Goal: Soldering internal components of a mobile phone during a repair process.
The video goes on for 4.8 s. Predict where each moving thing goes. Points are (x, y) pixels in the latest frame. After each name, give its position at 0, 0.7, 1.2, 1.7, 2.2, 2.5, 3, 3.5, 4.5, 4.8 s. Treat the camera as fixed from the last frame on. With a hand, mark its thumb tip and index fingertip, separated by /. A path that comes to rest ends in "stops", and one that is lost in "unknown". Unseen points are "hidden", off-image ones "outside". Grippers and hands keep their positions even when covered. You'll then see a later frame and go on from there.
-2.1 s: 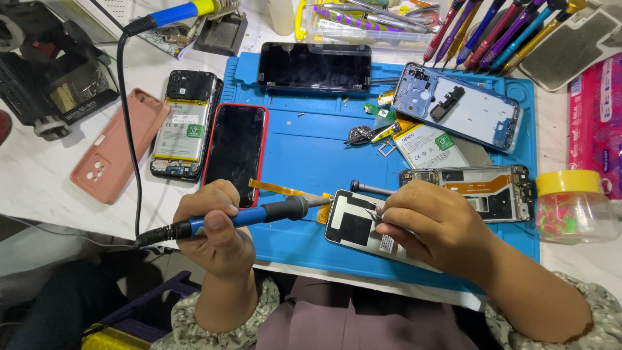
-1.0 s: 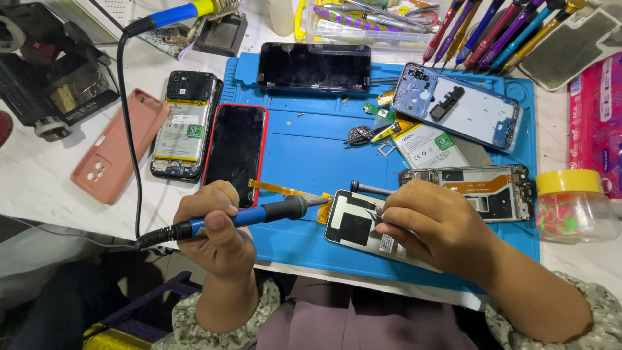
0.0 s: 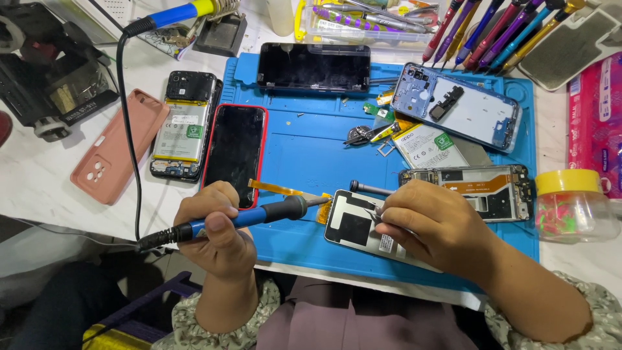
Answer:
blue soldering iron with grey grip: (248, 217) (249, 219) (249, 220) (248, 219) (250, 218) (249, 219) (246, 222) (247, 222) (248, 227) (247, 230)
left hand: (214, 214)/(231, 217) (222, 214)/(238, 221) (218, 218)/(233, 222) (211, 217)/(228, 220) (216, 217)/(232, 221) (216, 215)/(233, 221) (209, 222)/(227, 224) (218, 217)/(233, 222) (215, 226)/(233, 231) (214, 228)/(232, 234)

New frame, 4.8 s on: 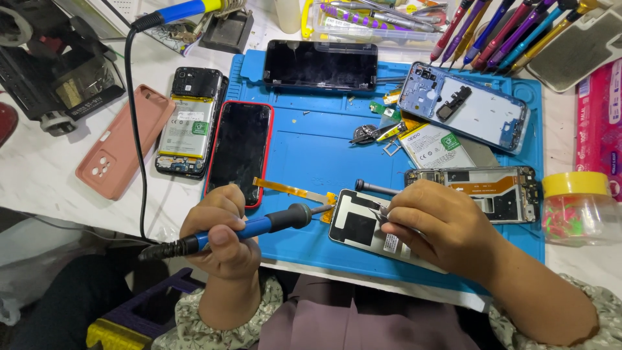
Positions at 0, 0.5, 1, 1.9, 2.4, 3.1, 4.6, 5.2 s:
left hand: (221, 224)/(238, 231) (212, 228)/(233, 233) (204, 231)/(227, 236) (203, 228)/(228, 235) (205, 230)/(228, 235) (209, 229)/(229, 235) (214, 226)/(231, 235) (215, 226)/(233, 234)

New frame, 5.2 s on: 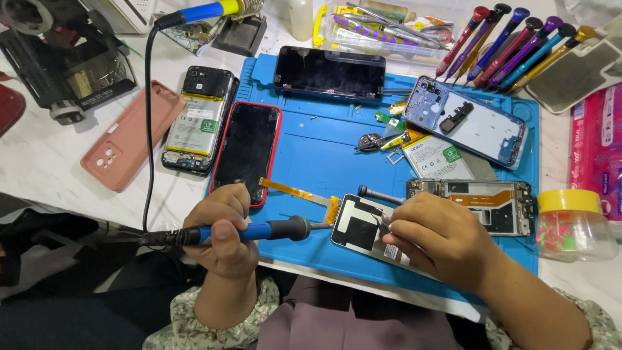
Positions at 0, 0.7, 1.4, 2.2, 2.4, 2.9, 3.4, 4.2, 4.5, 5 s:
left hand: (226, 220)/(241, 231) (208, 223)/(226, 230) (215, 219)/(231, 228) (216, 223)/(230, 230) (220, 220)/(236, 230) (223, 219)/(237, 228) (221, 226)/(234, 231) (220, 224)/(235, 231) (219, 225)/(234, 233) (224, 220)/(237, 228)

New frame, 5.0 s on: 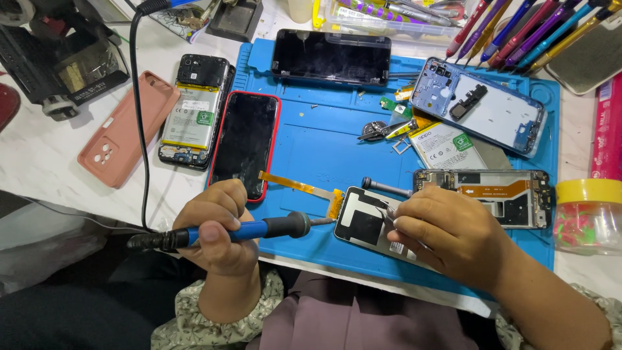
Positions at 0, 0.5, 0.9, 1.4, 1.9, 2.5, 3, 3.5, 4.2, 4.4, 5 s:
blue soldering iron with grey grip: (249, 229) (249, 228) (257, 227) (255, 226) (258, 222) (252, 231) (242, 232) (257, 224) (258, 232) (256, 232) (246, 236)
left hand: (214, 222)/(231, 229) (209, 235)/(229, 230) (230, 231)/(246, 226) (223, 230)/(243, 225) (231, 224)/(245, 218) (216, 235)/(237, 232) (194, 239)/(220, 232) (226, 232)/(244, 221) (229, 237)/(245, 232) (225, 238)/(243, 232) (203, 242)/(227, 235)

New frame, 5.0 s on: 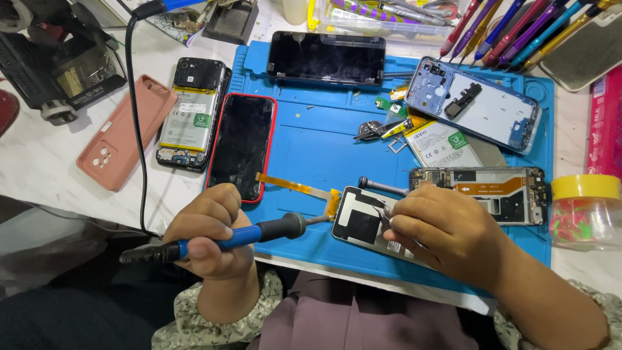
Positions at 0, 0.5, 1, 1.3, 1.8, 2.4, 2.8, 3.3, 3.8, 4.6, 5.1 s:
blue soldering iron with grey grip: (242, 236) (252, 227) (252, 228) (250, 229) (244, 231) (246, 229) (249, 226) stops
curved metal tweezers: (385, 212) (384, 213) (388, 213) (391, 214) (387, 215) (385, 216) (396, 219) stops
left hand: (198, 242)/(224, 236) (217, 237)/(237, 226) (216, 244)/(231, 230) (211, 240)/(226, 230) (207, 244)/(225, 231) (212, 234)/(231, 229) (221, 230)/(237, 224) (223, 233)/(239, 229) (223, 231)/(239, 228) (221, 239)/(242, 227) (221, 241)/(240, 226)
right hand: (384, 237)/(393, 228) (386, 237)/(392, 227) (387, 233)/(397, 226) (388, 235)/(398, 225) (387, 237)/(393, 224) (386, 240)/(391, 224) (389, 232)/(395, 215) (390, 233)/(391, 220) (401, 222)/(407, 213) (403, 223)/(410, 220) (402, 222)/(411, 218)

